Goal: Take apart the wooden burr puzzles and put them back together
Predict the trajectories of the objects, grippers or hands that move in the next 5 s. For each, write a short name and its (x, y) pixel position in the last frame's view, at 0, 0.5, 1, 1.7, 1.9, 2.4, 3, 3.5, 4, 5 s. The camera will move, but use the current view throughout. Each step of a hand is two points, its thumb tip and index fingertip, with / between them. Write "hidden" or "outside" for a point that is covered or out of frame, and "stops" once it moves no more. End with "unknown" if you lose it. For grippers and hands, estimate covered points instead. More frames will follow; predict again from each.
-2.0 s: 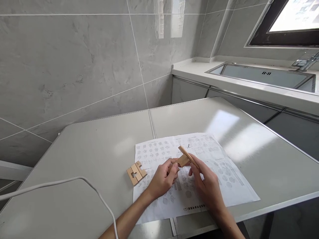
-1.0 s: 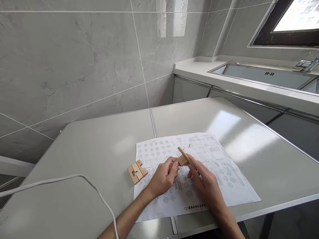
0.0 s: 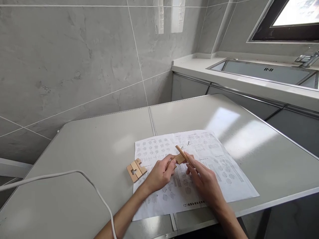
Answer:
flat notched wooden slat: (178, 159) (178, 160) (178, 160) (178, 160) (177, 160) (178, 159) (177, 157) (168, 150) (169, 150) (173, 153)
flat slotted wooden slat: (183, 155) (183, 155) (182, 155) (181, 156) (180, 157) (178, 159) (178, 158) (169, 147) (169, 147) (173, 149)
flat notched wooden slat: hidden (190, 158) (190, 158) (190, 158) (190, 158) (190, 158) (190, 158) (184, 161) (185, 160) (192, 155)
left hand: (178, 160)/(180, 167) (178, 161)/(179, 167) (178, 160)/(180, 167) (178, 161)/(179, 168) (178, 160)/(179, 167) (177, 160)/(177, 169) (176, 157)/(177, 166) (167, 151)/(173, 154) (168, 152)/(175, 153) (174, 157)/(179, 156)
right hand: (191, 167)/(183, 153) (191, 167)/(183, 153) (191, 167)/(182, 153) (190, 168)/(182, 153) (189, 169)/(180, 153) (188, 170)/(177, 155) (186, 168)/(184, 153) (188, 164)/(187, 157) (190, 163)/(189, 163) (196, 162)/(195, 156)

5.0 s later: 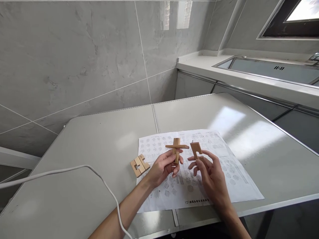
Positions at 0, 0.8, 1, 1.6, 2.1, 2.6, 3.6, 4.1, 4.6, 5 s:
flat notched wooden slat: (176, 150) (184, 151) (185, 150) (184, 154) (185, 164) (186, 165) (193, 157) (208, 138) (216, 133) (217, 132)
flat slotted wooden slat: (177, 147) (179, 151) (179, 151) (179, 154) (186, 164) (185, 169) (197, 155) (208, 137) (215, 131) (217, 132)
flat notched wooden slat: (197, 153) (193, 161) (192, 161) (186, 161) (184, 161) (182, 166) (192, 153) (207, 137) (216, 134) (216, 133)
left hand: (178, 155)/(183, 154) (183, 160)/(187, 164) (183, 160)/(187, 164) (180, 163)/(181, 173) (194, 183)/(182, 180) (196, 182)/(185, 187) (189, 166)/(185, 177) (187, 163)/(186, 176) (190, 165)/(185, 176) (193, 168)/(187, 178)
right hand: (200, 160)/(199, 154) (200, 165)/(193, 156) (199, 165)/(193, 156) (195, 166)/(188, 159) (190, 167)/(186, 172) (190, 169)/(188, 178) (199, 160)/(203, 176) (208, 143)/(212, 150) (216, 135)/(221, 135) (215, 154)/(214, 161)

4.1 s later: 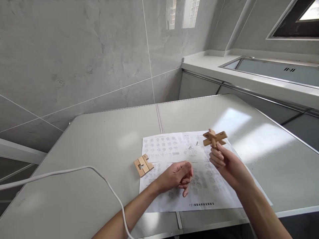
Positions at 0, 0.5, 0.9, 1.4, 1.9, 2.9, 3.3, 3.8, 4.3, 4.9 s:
flat notched wooden slat: (214, 139) (222, 134) stops
flat slotted wooden slat: (214, 138) (221, 133) (223, 134) stops
flat notched wooden slat: (213, 138) (222, 135) stops
short notched wooden block: (139, 169) (139, 169) (139, 169) (145, 170) (138, 167) (190, 176) (181, 172) (183, 175) (185, 179) (188, 182)
short notched wooden block: (144, 165) (144, 165) (144, 165) (149, 167) (144, 164) (195, 176) stops
pale notched wooden block: (148, 163) (148, 163) (148, 163) (153, 165) (147, 162) (200, 177) (199, 177) (204, 178) (190, 178) (187, 179)
left hand: (193, 163)/(191, 177) (196, 166)/(191, 177) (199, 170)/(192, 179) (156, 166)/(153, 159) (150, 169)/(141, 155) (198, 198)/(194, 165) (187, 188)/(182, 161) (188, 193)/(184, 164) (189, 197)/(187, 168) (190, 204)/(190, 171)
right hand: (215, 144)/(219, 152) (223, 137)/(228, 136) (222, 156)/(220, 163) (216, 183)/(213, 186) (219, 181)/(215, 185) (217, 179)/(214, 184) (204, 186)/(204, 181) (202, 188)/(203, 183) (196, 183)/(193, 178) (195, 183)/(192, 178)

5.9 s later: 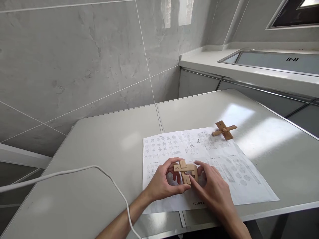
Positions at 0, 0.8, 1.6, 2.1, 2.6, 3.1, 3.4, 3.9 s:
short notched wooden block: (184, 173) (182, 168) (187, 177) (188, 178) (188, 177) (188, 178) (187, 180) (191, 184)
short notched wooden block: (194, 173) (195, 168) (191, 175) (191, 176) (191, 175) (189, 176) (190, 177) (191, 184)
pale notched wooden block: (183, 167) (180, 163) (184, 172) (184, 174) (183, 175) (183, 173) (183, 173) (190, 184)
left hand: (191, 189)/(186, 163) (190, 181)/(181, 158) (194, 194)/(189, 165) (194, 196)/(191, 168) (194, 195)/(189, 168) (194, 199)/(188, 168) (191, 203)/(188, 168) (194, 203)/(195, 175)
right hand: (190, 172)/(194, 165) (197, 172)/(194, 164) (193, 178)/(192, 175) (195, 180)/(193, 178) (195, 178)/(192, 175) (198, 175)/(193, 169) (193, 180)/(190, 179) (194, 185)/(205, 199)

